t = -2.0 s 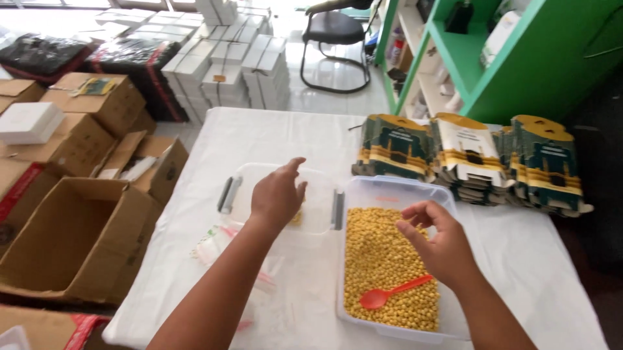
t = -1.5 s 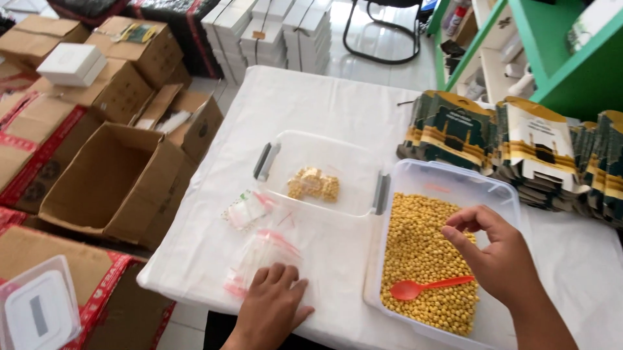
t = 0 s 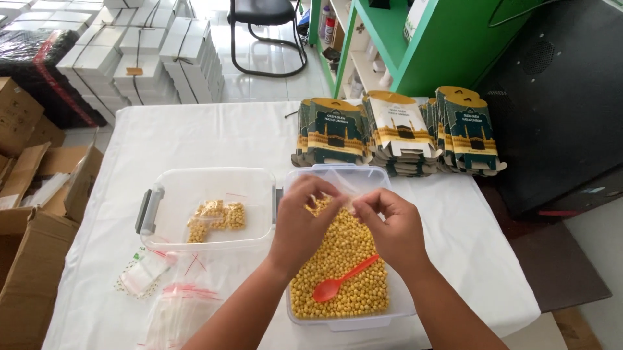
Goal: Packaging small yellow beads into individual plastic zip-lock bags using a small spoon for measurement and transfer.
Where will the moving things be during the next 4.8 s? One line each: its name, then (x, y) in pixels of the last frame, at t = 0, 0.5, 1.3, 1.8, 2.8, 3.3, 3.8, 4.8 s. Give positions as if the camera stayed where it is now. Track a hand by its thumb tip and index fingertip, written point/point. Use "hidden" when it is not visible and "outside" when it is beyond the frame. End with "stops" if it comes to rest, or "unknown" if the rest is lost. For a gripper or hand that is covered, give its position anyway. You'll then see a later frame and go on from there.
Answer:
small clear zip-lock bag: (347, 198) (350, 202) (348, 201) (352, 202) (351, 213) (338, 202) stops
left hand: (348, 200)/(337, 196) (357, 206)/(358, 199) (350, 206)/(347, 204) (348, 206)/(346, 211) (360, 224)/(363, 201) (356, 208)/(342, 189) (359, 214)/(344, 194) (355, 212)/(347, 184)
right hand: (357, 201)/(356, 213) (344, 214)/(346, 216) (344, 212)/(349, 219) (354, 207)/(359, 211) (357, 210)/(361, 210) (352, 279)/(356, 277) (357, 269)/(349, 278) (358, 288)/(351, 286)

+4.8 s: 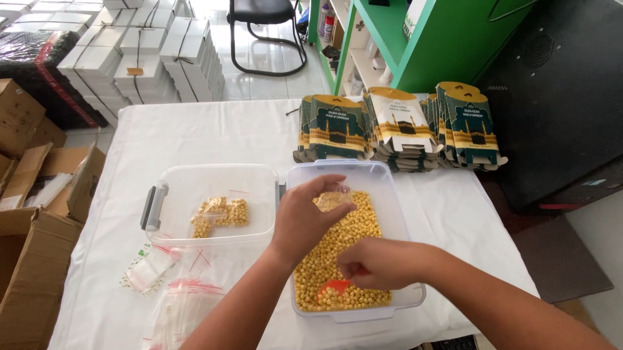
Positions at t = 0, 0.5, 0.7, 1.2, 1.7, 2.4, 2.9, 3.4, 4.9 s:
red plastic spoon: (347, 282) (387, 227) (397, 203) (400, 198) (348, 280) (389, 191) (395, 191) (331, 283) (384, 204)
small clear zip-lock bag: (334, 199) (338, 203) (344, 211) (337, 205) (336, 197) (338, 206) (332, 200) (331, 199) (339, 209)
left hand: (354, 206)/(345, 178) (353, 214)/(349, 186) (360, 221)/(358, 196) (351, 214)/(350, 192) (352, 204)/(345, 184) (353, 214)/(352, 187) (347, 206)/(342, 183) (349, 200)/(341, 181) (348, 216)/(347, 197)
right hand: (357, 282)/(351, 280) (403, 224)/(396, 227) (409, 202)/(408, 208) (412, 200)/(414, 200) (360, 277)/(364, 281) (400, 188)/(399, 193) (407, 192)/(409, 195) (338, 278)/(345, 282) (394, 202)/(397, 208)

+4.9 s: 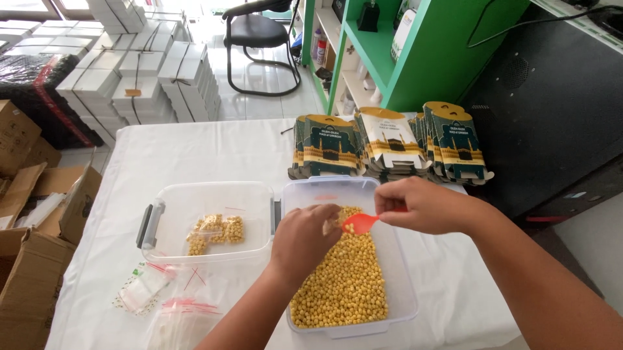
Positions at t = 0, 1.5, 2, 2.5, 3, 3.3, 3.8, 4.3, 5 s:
red plastic spoon: (374, 219) (379, 215) (366, 238) (337, 296) stops
left hand: (340, 232)/(339, 213) (342, 233)/(338, 211) (342, 229)/(334, 210) (344, 222)/(321, 215) (328, 216)/(328, 217) (331, 210)/(331, 209) (328, 206)/(336, 203) (330, 214)/(334, 216) (326, 207)/(328, 211)
right hand: (384, 217)/(387, 222) (387, 210)/(386, 214) (380, 235)/(380, 240) (322, 227)/(334, 233) (338, 214)/(342, 221) (338, 212)/(340, 216) (351, 206)/(343, 206) (343, 217)/(339, 217) (340, 213)/(340, 219)

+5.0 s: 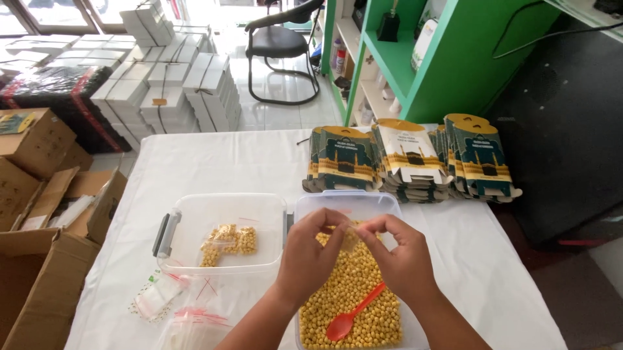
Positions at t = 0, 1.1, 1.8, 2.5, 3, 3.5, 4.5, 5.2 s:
small clear zip-lock bag: (349, 237) (260, 236) stops
small clear zip-lock bag: hidden hidden (214, 314) (378, 225) (361, 219) (364, 231) (368, 243) (356, 231)
left hand: (346, 224)/(348, 228) outside (235, 296)/(238, 300) (317, 197)/(328, 223) (376, 233)/(370, 233) (362, 230)/(365, 238) (373, 253)/(377, 228) (368, 241)/(361, 220)
right hand: (361, 230)/(360, 236) (364, 242)/(367, 241) (349, 255)/(351, 252) (382, 229)/(366, 244) (362, 234)/(357, 235) (369, 232)/(364, 245) (366, 234)/(370, 246) (367, 263)/(376, 280)

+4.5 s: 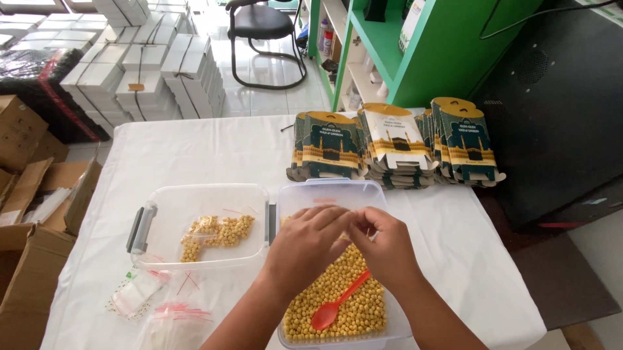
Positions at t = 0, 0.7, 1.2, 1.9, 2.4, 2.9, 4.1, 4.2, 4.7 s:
red plastic spoon: (338, 303) (338, 303) (328, 287) (338, 298) (350, 291) (378, 215) (330, 294) (333, 309) (360, 272)
small clear zip-lock bag: (347, 231) (334, 219) (333, 218) (330, 223) (332, 225) (334, 231) (330, 221) stops
left hand: (351, 241)/(355, 215) (346, 229)/(340, 207) (347, 225)/(337, 205) (346, 227)/(338, 212) (345, 229)/(338, 216) (349, 242)/(343, 217) (341, 224)/(335, 210) (342, 224)/(335, 209) (343, 233)/(337, 212)
right hand: (344, 222)/(349, 234) (347, 251)/(355, 268) (337, 282)/(346, 291) (354, 293)/(354, 304) (356, 292)/(363, 296) (382, 217)/(383, 215) (343, 286)/(349, 295) (341, 300)/(349, 310) (370, 270)/(363, 273)

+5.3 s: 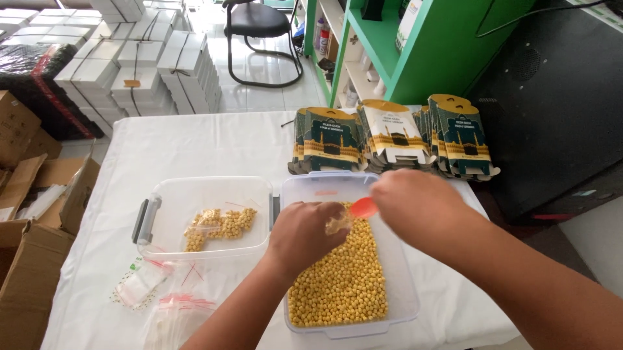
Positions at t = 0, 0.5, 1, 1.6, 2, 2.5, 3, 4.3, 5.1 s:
red plastic spoon: (374, 203) (346, 298) (371, 246) (370, 212) (371, 236) (344, 297) (389, 219) (339, 285) (339, 285)
small clear zip-lock bag: (338, 225) (333, 218) (335, 219) (336, 226) (332, 219) (330, 207) (335, 224) (334, 203) (339, 213)
left hand: (346, 233)/(342, 213) (344, 221)/(337, 210) (346, 228)/(339, 207) (341, 233)/(339, 217) (340, 225)/(336, 209) (337, 207)/(335, 199) (348, 228)/(342, 210) (342, 204)/(328, 196) (332, 202)/(333, 202)
right hand: (386, 205)/(389, 205) (357, 291)/(360, 299) (379, 242)/(375, 246) (378, 210)/(381, 214) (381, 238)/(381, 236) (351, 294)/(357, 297) (397, 216)/(397, 225) (332, 216)/(336, 211) (345, 202)/(346, 206)

